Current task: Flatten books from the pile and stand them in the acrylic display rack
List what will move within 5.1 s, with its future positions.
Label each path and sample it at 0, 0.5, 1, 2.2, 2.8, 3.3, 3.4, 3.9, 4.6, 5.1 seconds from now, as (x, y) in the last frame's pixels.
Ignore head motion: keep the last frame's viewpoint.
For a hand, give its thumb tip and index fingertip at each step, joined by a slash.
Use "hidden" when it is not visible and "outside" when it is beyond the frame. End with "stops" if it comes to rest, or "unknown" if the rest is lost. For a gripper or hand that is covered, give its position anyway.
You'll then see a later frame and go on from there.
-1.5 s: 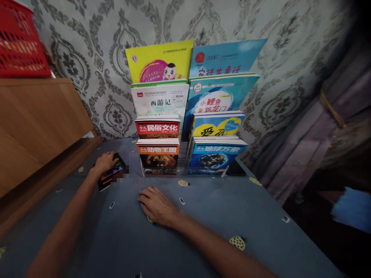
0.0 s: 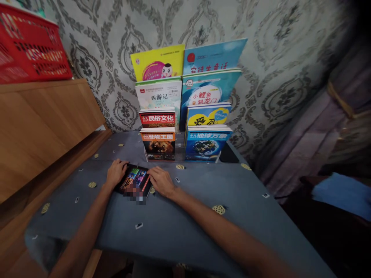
black and red book with landmark photos (名胜典故): (134, 181) (154, 189) (176, 198) (189, 201) (202, 208) (212, 218) (213, 217) (215, 206) stops
left hand: (126, 164)/(128, 163) (138, 173)/(139, 170) (156, 177)/(155, 181) (161, 183)/(165, 182) (178, 180)/(184, 177) (194, 169)/(193, 172) (193, 178)/(194, 179) (195, 187)/(198, 180) (185, 184)/(195, 182) (185, 184)/(196, 177)
right hand: (151, 176)/(146, 176) (161, 206)/(157, 204) (165, 222)/(162, 203) (181, 205)/(180, 204) (196, 200)/(197, 186) (220, 219)/(221, 201) (220, 218)/(220, 200) (221, 206)/(222, 192) (194, 189)/(188, 173) (193, 189)/(193, 177)

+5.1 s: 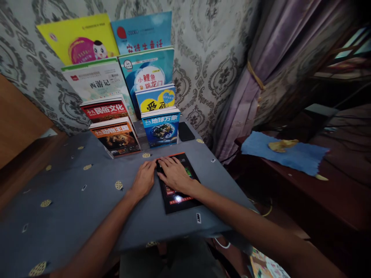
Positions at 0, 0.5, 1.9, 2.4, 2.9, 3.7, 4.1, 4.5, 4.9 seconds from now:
left hand: (151, 170)/(160, 161) (151, 170)/(160, 162) (176, 160)/(185, 155) (184, 162)/(188, 158) (184, 164)/(189, 160) (187, 174)/(192, 169) (190, 178)/(195, 175) (192, 184)/(198, 181) (194, 193)/(200, 190)
right hand: (158, 172)/(157, 162) (163, 170)/(166, 161) (187, 147)/(182, 148) (192, 153)/(185, 155) (192, 159)/(187, 165) (196, 178)/(188, 176) (201, 186)/(194, 184) (205, 199)/(195, 190) (210, 204)/(199, 197)

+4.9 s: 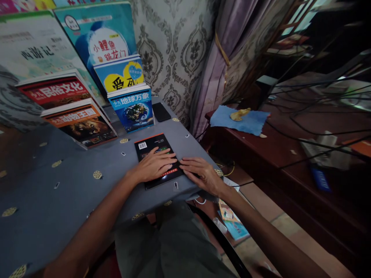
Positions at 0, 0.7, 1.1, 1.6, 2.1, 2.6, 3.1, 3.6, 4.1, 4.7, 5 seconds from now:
left hand: (171, 166)/(177, 162) (180, 179)/(180, 165) (179, 174)/(177, 169) (179, 173)/(179, 167) (179, 180)/(181, 170) (177, 189)/(179, 175) (164, 198)/(165, 184) (147, 189)/(149, 179) (149, 183)/(147, 169) stops
right hand: (184, 171)/(176, 168) (185, 174)/(178, 167) (188, 173)/(182, 162) (189, 171)/(183, 163) (191, 180)/(180, 173) (187, 185)/(177, 174) (171, 195)/(159, 182) (171, 173)/(165, 165) (169, 166)/(163, 157) stops

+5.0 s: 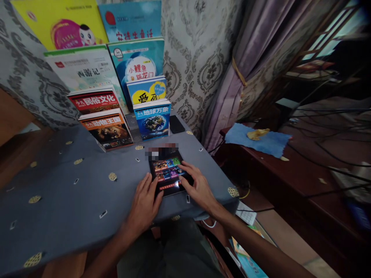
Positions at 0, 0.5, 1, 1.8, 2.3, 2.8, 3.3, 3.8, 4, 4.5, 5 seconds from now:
black and red book with landmark photos (名胜典故): (168, 170) (164, 169) (153, 168) (140, 160) (158, 163) (162, 171) (152, 174) stops
left hand: (160, 191)/(158, 178) (145, 171)/(142, 163) (140, 168)/(139, 161) (135, 150)/(136, 143) (150, 165)/(159, 156) (153, 187)/(161, 183) (130, 177)/(138, 177) (128, 175)/(139, 171) (133, 174)/(138, 171) (130, 167)/(133, 165) (131, 164)/(133, 162)
right hand: (180, 176)/(176, 166) (177, 172)/(173, 163) (168, 174)/(163, 164) (157, 175)/(151, 173) (159, 172)/(153, 169) unknown

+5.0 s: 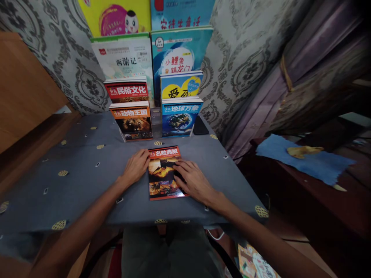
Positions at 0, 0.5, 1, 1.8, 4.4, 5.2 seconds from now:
left hand: (149, 158)/(151, 156) (148, 158)/(153, 153) (150, 157)/(152, 154) (165, 154)/(168, 154) (184, 152)/(175, 147) (179, 148)/(172, 149)
right hand: (174, 176)/(169, 169) (150, 166)/(149, 153) (151, 165)/(152, 152) (180, 144)/(173, 141) (191, 163)/(183, 167) (184, 135)/(178, 134)

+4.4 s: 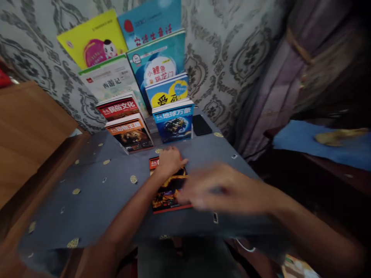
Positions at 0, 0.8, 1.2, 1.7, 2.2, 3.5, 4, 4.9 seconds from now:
left hand: (187, 158)/(178, 154) (180, 155)/(175, 156) (177, 159)/(177, 158) (178, 174)/(188, 169) (192, 204)/(198, 195) (190, 211)/(195, 201) (189, 221)/(194, 206) (156, 228)/(163, 214)
right hand: (184, 174)/(179, 178) (184, 140)/(178, 140) (182, 148)/(176, 143) (181, 151)/(175, 149) (180, 156)/(175, 154) (202, 206)/(191, 202) (201, 221)/(189, 216) (168, 238)/(155, 224)

